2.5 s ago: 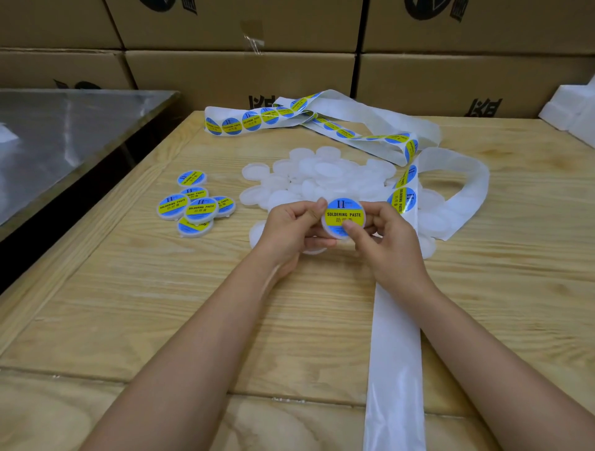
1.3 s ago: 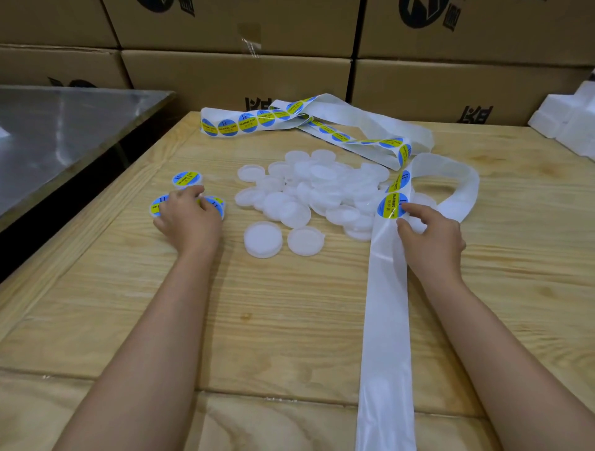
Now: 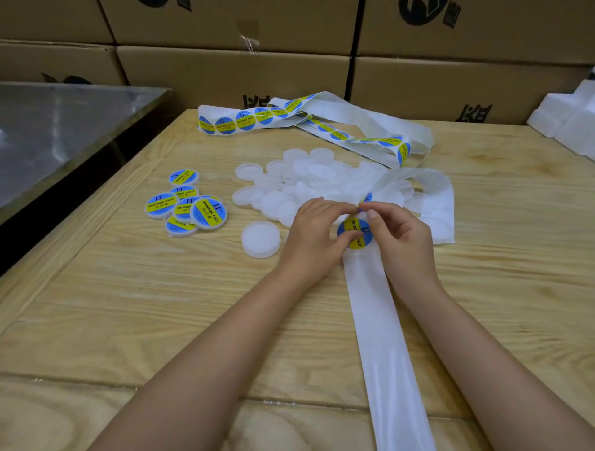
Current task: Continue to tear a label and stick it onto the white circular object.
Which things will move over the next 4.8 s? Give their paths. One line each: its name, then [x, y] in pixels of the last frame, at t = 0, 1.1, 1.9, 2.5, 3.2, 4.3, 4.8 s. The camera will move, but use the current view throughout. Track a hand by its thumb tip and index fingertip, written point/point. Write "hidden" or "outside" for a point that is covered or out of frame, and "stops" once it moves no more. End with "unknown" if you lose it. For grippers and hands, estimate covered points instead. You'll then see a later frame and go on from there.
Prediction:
long white label backing strip: [368, 279] [370, 277] [388, 296] stops
round blue-yellow sticker: [355, 232] [359, 229] [342, 212] [352, 209] [387, 160] [343, 223] [344, 227]
white round plastic lid: [306, 244] [306, 244] [306, 244] [325, 233] [347, 220] [343, 225] [344, 228]
round blue-yellow sticker: [366, 199] [387, 205] stops
left hand: [358, 228]/[355, 207] [339, 226]/[341, 224] [321, 220]/[323, 212] [327, 232]/[317, 232] [342, 222]/[350, 217] [327, 216]/[343, 217] [329, 217]/[339, 220]
right hand: [370, 213]/[360, 205] [391, 204]/[389, 207] [356, 217]/[354, 222] [365, 213]/[363, 221] [360, 218]/[379, 176] [355, 217]/[356, 229] [354, 223]/[356, 234]

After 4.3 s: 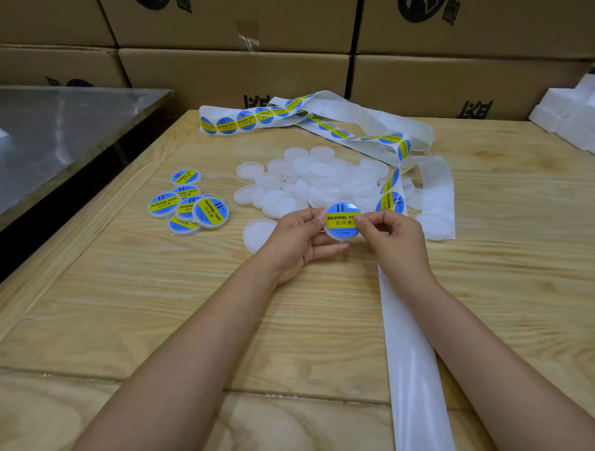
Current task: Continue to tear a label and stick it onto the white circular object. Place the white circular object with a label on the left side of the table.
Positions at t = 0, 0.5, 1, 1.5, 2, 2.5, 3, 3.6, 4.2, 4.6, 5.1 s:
long white label backing strip: [390, 293] [390, 293] [390, 293] [390, 293] [390, 293] [390, 293] [390, 293] [397, 277] [399, 278] [380, 280] [376, 282]
round blue-yellow sticker: [343, 220] [344, 224] [349, 220] [343, 216] [353, 228] [350, 214] [348, 219] [212, 187] [243, 217] stops
white round plastic lid: [343, 222] [344, 225] [349, 221] [343, 217] [354, 228] [350, 215] [348, 220] [212, 188] [243, 218] stops
round blue-yellow sticker: [391, 204] [391, 204] [391, 204] [391, 204] [391, 204] [391, 204] [391, 204] [390, 211] [392, 222] [377, 227] [363, 231]
round blue-yellow sticker: hidden hidden hidden hidden hidden hidden hidden [391, 184] [392, 189] [385, 193] [384, 198]
left hand: [327, 213]/[343, 214] [329, 214]/[340, 217] [334, 212]/[341, 212] [327, 212]/[338, 209] [340, 224]/[346, 225] [335, 209]/[344, 209] [334, 217]/[343, 205] [197, 183]/[208, 163] [213, 177]/[215, 163] [379, 231]/[373, 204] [369, 235]/[358, 219]
right hand: [355, 214]/[356, 226] [354, 220]/[357, 231] [358, 215]/[366, 229] [352, 218]/[360, 204] [361, 205]/[379, 236] [337, 219]/[356, 222] [367, 210]/[376, 233] [394, 219]/[394, 185] [401, 211]/[395, 189] [391, 215]/[377, 202] [376, 212]/[367, 204]

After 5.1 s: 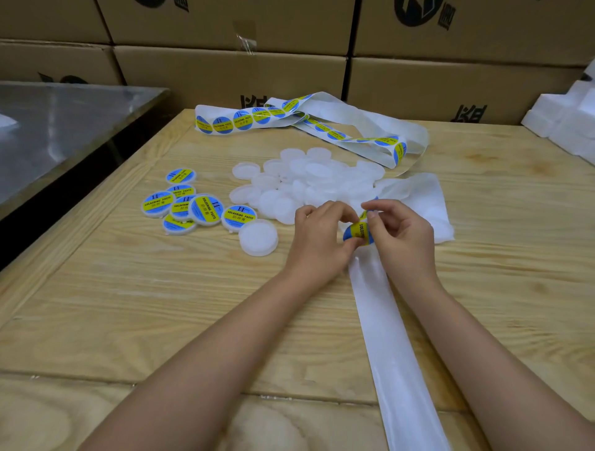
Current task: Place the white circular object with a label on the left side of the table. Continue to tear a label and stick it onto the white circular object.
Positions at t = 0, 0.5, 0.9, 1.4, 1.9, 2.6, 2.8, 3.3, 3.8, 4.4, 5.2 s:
long white label backing strip: [372, 283] [369, 280] [377, 284] [380, 295] stops
round blue-yellow sticker: [359, 232] [358, 231] [335, 205] [354, 210] [368, 204] [345, 223] [341, 229] [339, 232] [341, 234] [347, 227] [356, 225]
white round plastic lid: hidden hidden hidden hidden [335, 211] [339, 230] [339, 232] [338, 235] [341, 236] [347, 229] [356, 226]
round blue-yellow sticker: [380, 200] [379, 206] [388, 209] [400, 215] stops
round blue-yellow sticker: hidden [395, 189] [399, 192] [405, 196] stops
left hand: [364, 236]/[353, 220] [338, 229]/[339, 227] [316, 213]/[315, 208] [320, 219]/[333, 200] [329, 219]/[332, 213] [324, 210]/[332, 208] [325, 210]/[334, 209] [328, 212]/[338, 213] [333, 223]/[336, 213] [335, 219]/[340, 212] [346, 218]/[343, 201]
right hand: [372, 213]/[363, 205] [380, 215]/[377, 207] [385, 218]/[387, 190] [362, 214]/[361, 219] [375, 208]/[376, 214] [356, 215]/[356, 225] [353, 218]/[354, 229] [349, 221]/[348, 231] [349, 225]/[351, 233] [353, 218]/[371, 181] [339, 216]/[362, 213]

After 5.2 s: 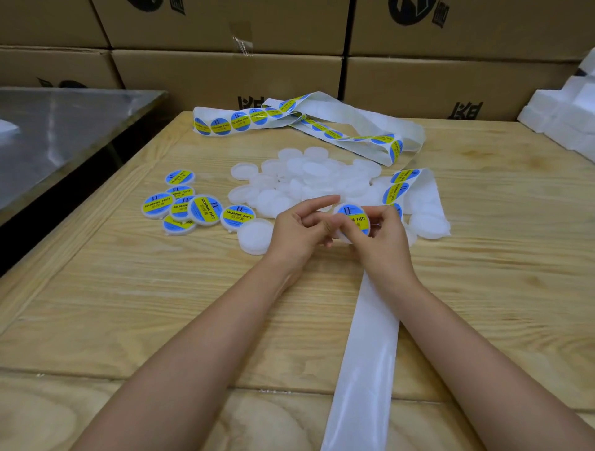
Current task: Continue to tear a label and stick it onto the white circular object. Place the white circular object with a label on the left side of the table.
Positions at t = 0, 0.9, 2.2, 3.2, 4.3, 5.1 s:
long white label backing strip: [375, 296] [375, 296] [375, 270] [350, 275] [344, 280] [344, 280]
round blue-yellow sticker: [352, 221] [348, 220] hidden [217, 204] stops
white round plastic lid: [352, 223] [348, 221] hidden [217, 206] stops
round blue-yellow sticker: [395, 210] hidden [384, 216] [352, 231] [339, 208] [342, 201]
left hand: [343, 215]/[340, 198] [337, 226]/[340, 198] [247, 186]/[247, 156] [350, 227]/[346, 217] [326, 211]/[325, 209] [283, 233]/[268, 204]
right hand: [336, 214]/[358, 210] [367, 207]/[366, 210] [392, 220]/[388, 192] [359, 210]/[358, 211] [354, 211]/[352, 211] [356, 206]/[357, 211]

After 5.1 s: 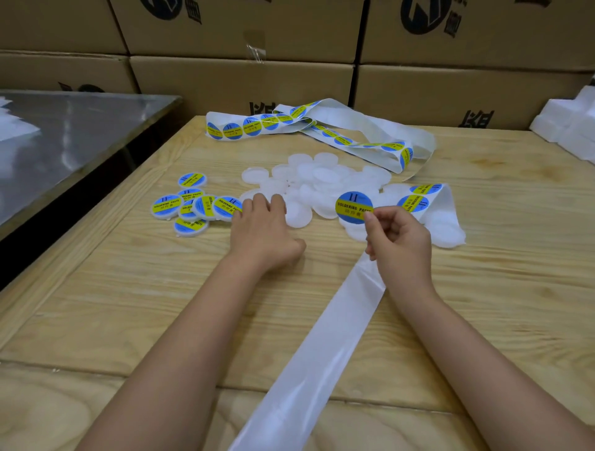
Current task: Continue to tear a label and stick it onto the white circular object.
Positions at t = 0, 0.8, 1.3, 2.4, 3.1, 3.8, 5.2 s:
long white label backing strip: [361, 288] [361, 288] [361, 288] [361, 288] [361, 288] [361, 288] [378, 281]
round blue-yellow sticker: [354, 207] [365, 191] [377, 181] [350, 224] [353, 222] [368, 230] [234, 183]
white round plastic lid: hidden [339, 219] [347, 220] [349, 225] [353, 224] [368, 232] [234, 184]
round blue-yellow sticker: [413, 204] [413, 204] [413, 204] [413, 204] [413, 204] [413, 204] [401, 236]
left hand: [293, 237]/[278, 209] [327, 208]/[341, 195] [329, 217]/[344, 211] [333, 220]/[345, 215] [339, 222]/[348, 220] [354, 230]/[360, 228] [215, 175]/[222, 166]
right hand: [367, 213]/[367, 217] [348, 219]/[367, 201] [354, 220]/[380, 194] [362, 216]/[360, 228] [364, 218]/[371, 225] [379, 206]/[385, 219] [426, 207]/[445, 189]

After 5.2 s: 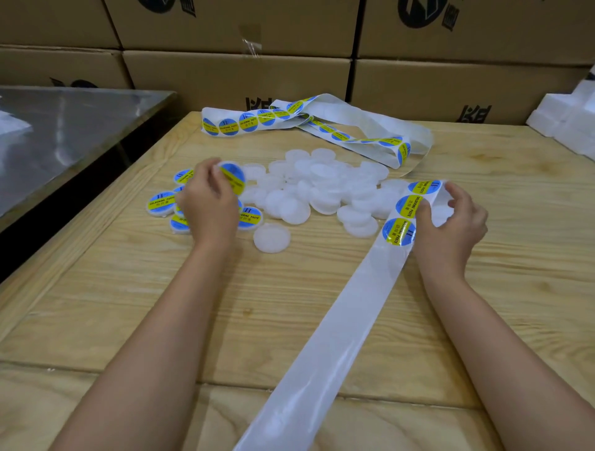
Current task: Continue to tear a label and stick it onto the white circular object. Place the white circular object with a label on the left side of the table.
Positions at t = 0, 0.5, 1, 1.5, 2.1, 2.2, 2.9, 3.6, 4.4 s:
long white label backing strip: [377, 277] [379, 276] [380, 277] [359, 283] [364, 284] [367, 284] [375, 282] [364, 284] [364, 284]
round blue-yellow sticker: [230, 179] [198, 195] [201, 203] stops
white round plastic lid: [230, 179] [198, 197] [201, 205] stops
round blue-yellow sticker: [399, 232] [399, 233] [396, 235] [370, 240] [371, 243] [372, 241] [364, 219] [361, 208] [362, 203]
left hand: [211, 171]/[218, 162] [174, 193]/[175, 186] [242, 179]/[248, 167] [366, 236]/[369, 213] [360, 233]/[356, 230] [361, 232]/[356, 228] [352, 214]/[355, 219] [332, 206]/[340, 205] [299, 244]/[295, 247]
right hand: [424, 203]/[443, 184] [421, 209]/[416, 201] [418, 218]/[413, 194] [388, 213]/[380, 203] [384, 211]/[377, 207] [389, 210]/[383, 206] [407, 208]/[403, 194] [373, 211]/[371, 217] [371, 218]/[373, 210]

